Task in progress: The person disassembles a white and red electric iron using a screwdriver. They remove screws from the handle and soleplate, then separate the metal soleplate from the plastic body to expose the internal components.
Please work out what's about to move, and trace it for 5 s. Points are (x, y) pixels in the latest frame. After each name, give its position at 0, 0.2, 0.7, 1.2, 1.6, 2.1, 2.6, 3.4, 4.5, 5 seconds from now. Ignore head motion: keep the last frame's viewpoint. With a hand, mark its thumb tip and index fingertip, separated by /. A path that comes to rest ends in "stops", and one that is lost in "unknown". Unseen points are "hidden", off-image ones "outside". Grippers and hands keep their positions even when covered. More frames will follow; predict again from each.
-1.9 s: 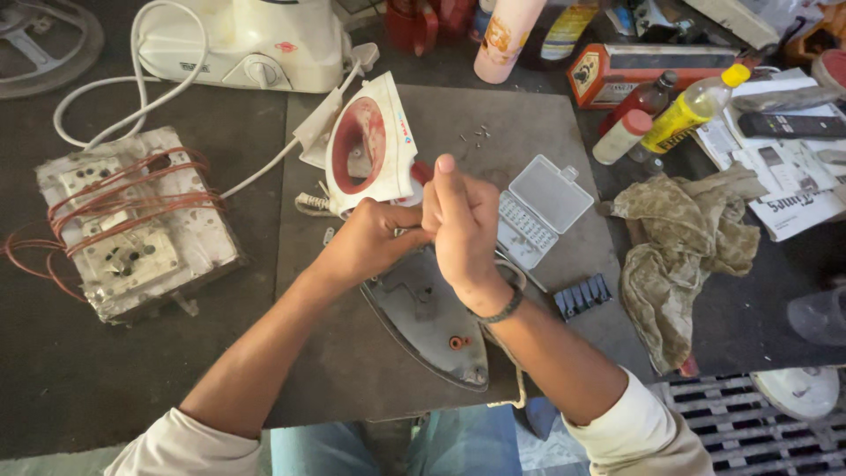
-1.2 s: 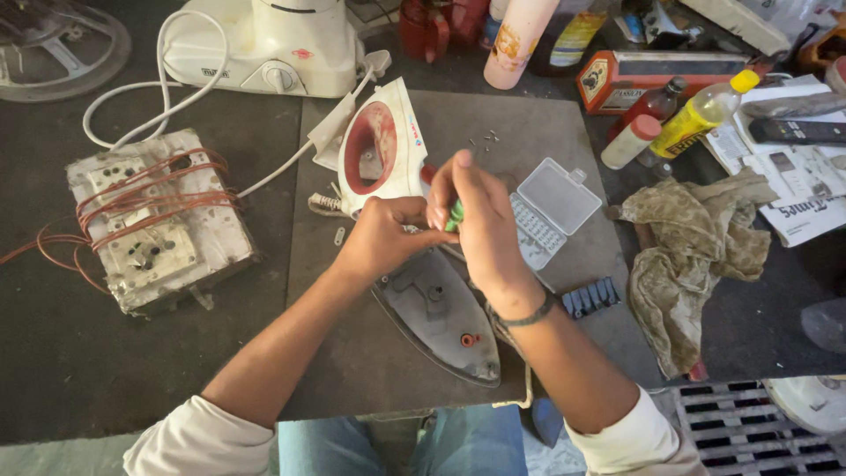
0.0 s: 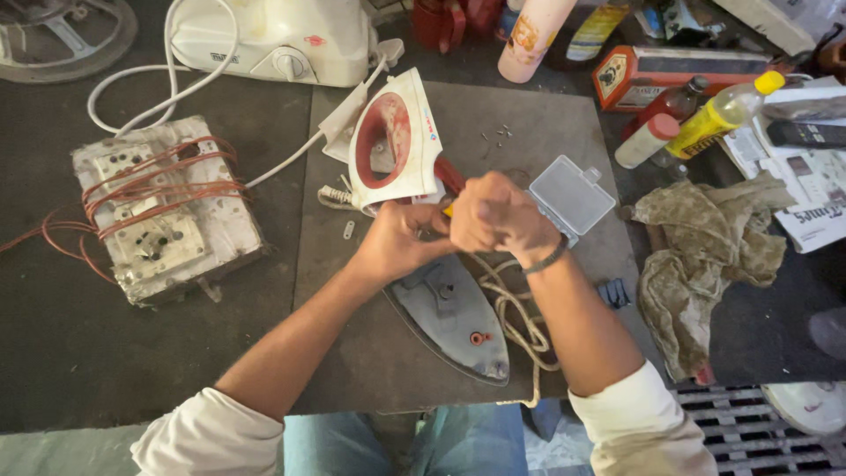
green-handled screwdriver: (467, 205) (465, 202) (465, 210) (464, 218) (464, 220) (463, 223) (462, 226) hidden hidden (461, 211)
right hand: (486, 208)/(509, 235) (474, 157)/(465, 201) (471, 170)/(485, 220) (478, 163)/(470, 207) (452, 211)/(493, 229) (462, 169)/(471, 219) (477, 174)/(466, 216) (463, 230)/(496, 245) (454, 200)/(477, 231) (452, 210)/(469, 191)

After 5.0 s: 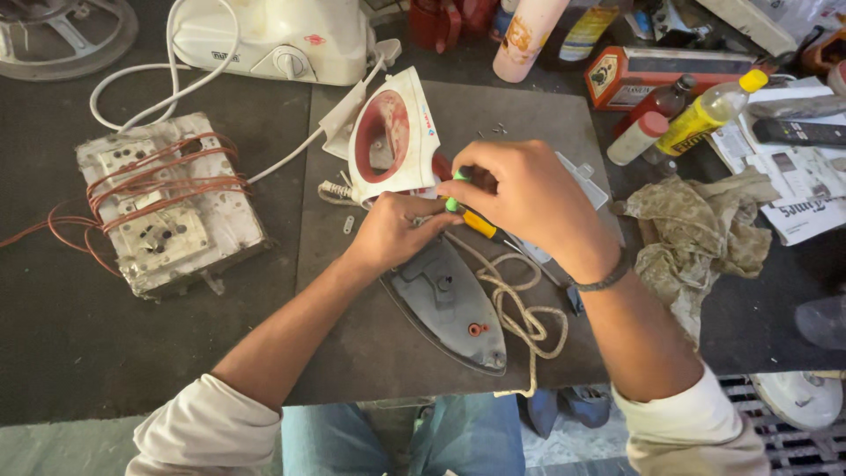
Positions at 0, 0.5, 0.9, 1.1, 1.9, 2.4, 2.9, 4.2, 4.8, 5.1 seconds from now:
green-handled screwdriver: (455, 193) (456, 201) (456, 210) (459, 209) (461, 194) (456, 210) hidden hidden (457, 219) (467, 205)
right hand: (446, 192)/(463, 174) (459, 206)/(446, 187) (450, 198)/(487, 196) (452, 200)/(479, 197) (441, 208)/(482, 197) (453, 220)/(448, 196) (451, 224)/(464, 207) (457, 219)/(453, 217) (464, 222)/(452, 215) (460, 212)/(485, 192)

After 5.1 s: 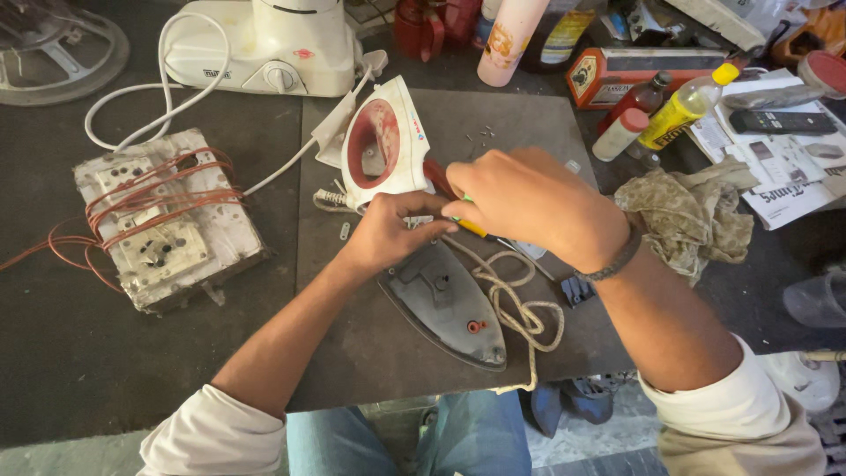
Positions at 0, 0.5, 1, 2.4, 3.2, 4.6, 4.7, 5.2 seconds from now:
right hand: (455, 215)/(479, 194) (444, 212)/(455, 190) (436, 223)/(457, 183) (443, 218)/(446, 205) (452, 222)/(451, 209) (454, 227)/(449, 197) (455, 226)/(445, 199) (453, 212)/(437, 183)

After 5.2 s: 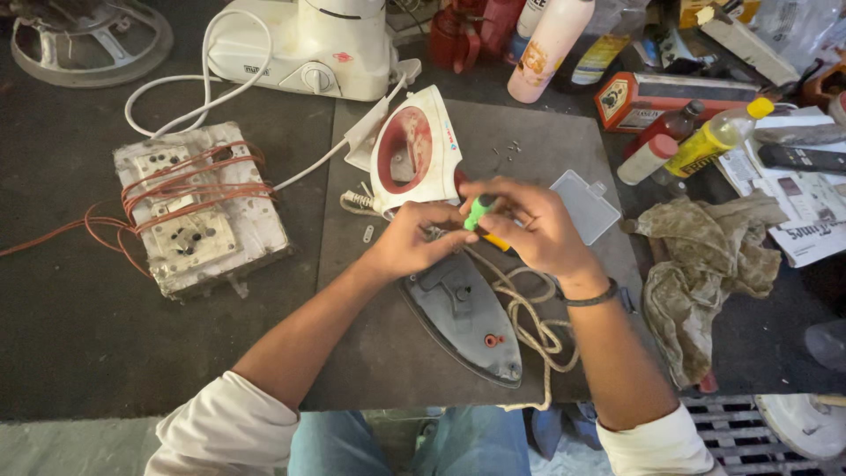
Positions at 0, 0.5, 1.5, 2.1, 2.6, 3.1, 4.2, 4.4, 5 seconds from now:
right hand: (483, 224)/(468, 194) (488, 215)/(473, 178) (483, 221)/(469, 211) (477, 237)/(477, 214) (474, 224)/(473, 218) (472, 230)/(472, 215) (477, 228)/(463, 225) (483, 232)/(466, 215) (475, 235)/(470, 222)

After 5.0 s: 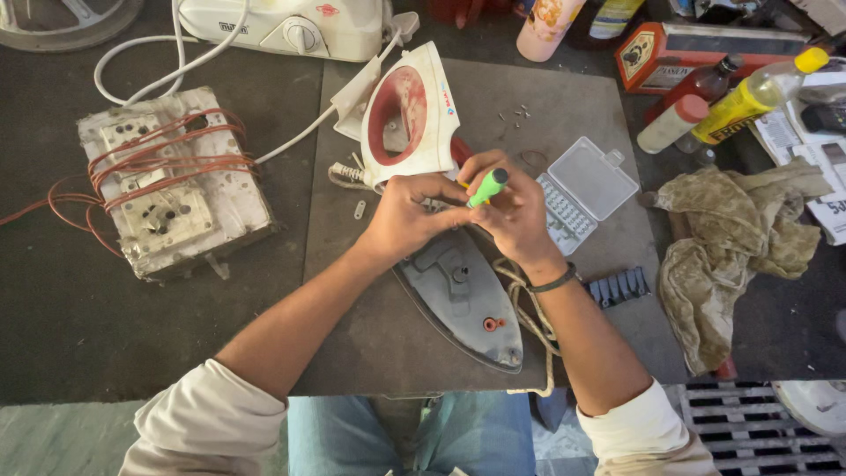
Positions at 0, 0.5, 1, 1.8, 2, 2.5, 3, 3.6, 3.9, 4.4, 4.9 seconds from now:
green-handled screwdriver: (485, 190) (481, 189) (489, 186) (486, 181) (494, 187) (549, 160) (542, 163) (544, 157) (545, 155) (540, 157) (538, 156)
left hand: (473, 218)/(471, 197) (472, 223)/(471, 199) (471, 218)/(470, 199) (471, 221)/(471, 195) (476, 225)/(475, 202) (452, 234)/(463, 227) (457, 232)/(459, 217) (455, 232)/(461, 215) (442, 230)/(460, 224) (449, 232)/(453, 221) (442, 230)/(460, 226)
right hand: (474, 209)/(470, 193) (479, 199)/(469, 191) (489, 199)/(464, 191) (488, 193)/(463, 188) (485, 202)/(469, 197) (578, 147)/(553, 153) (574, 148)/(546, 157) (574, 143)/(544, 151) (572, 142)/(544, 150) (568, 142)/(539, 152) (566, 141)/(536, 152)

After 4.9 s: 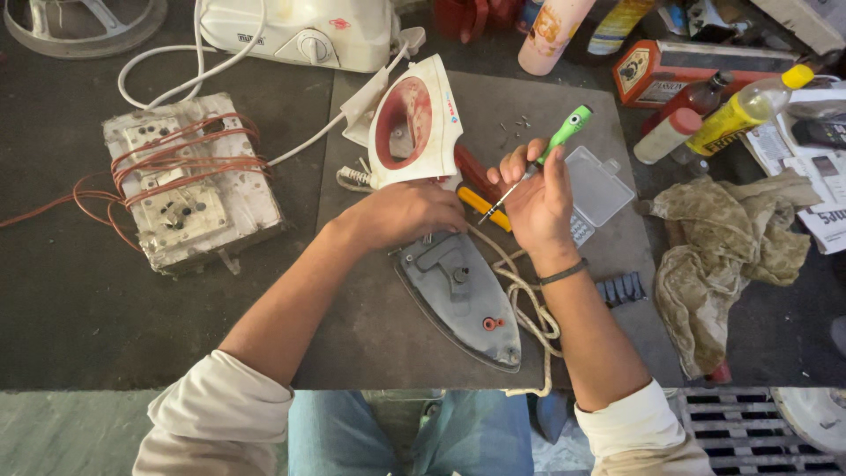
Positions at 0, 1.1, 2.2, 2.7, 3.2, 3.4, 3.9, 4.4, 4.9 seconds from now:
green-handled screwdriver: (537, 163) (535, 162) (512, 163) (506, 165) (505, 166) (506, 166) (506, 167) (504, 170) (500, 212)
right hand: (563, 149)/(534, 158) (563, 146)/(531, 157) (530, 153)/(502, 165) (519, 152)/(494, 170) (519, 152)/(495, 169) (520, 151)/(494, 169) (519, 152)/(495, 171) (519, 155)/(493, 171) (487, 229)/(489, 211)

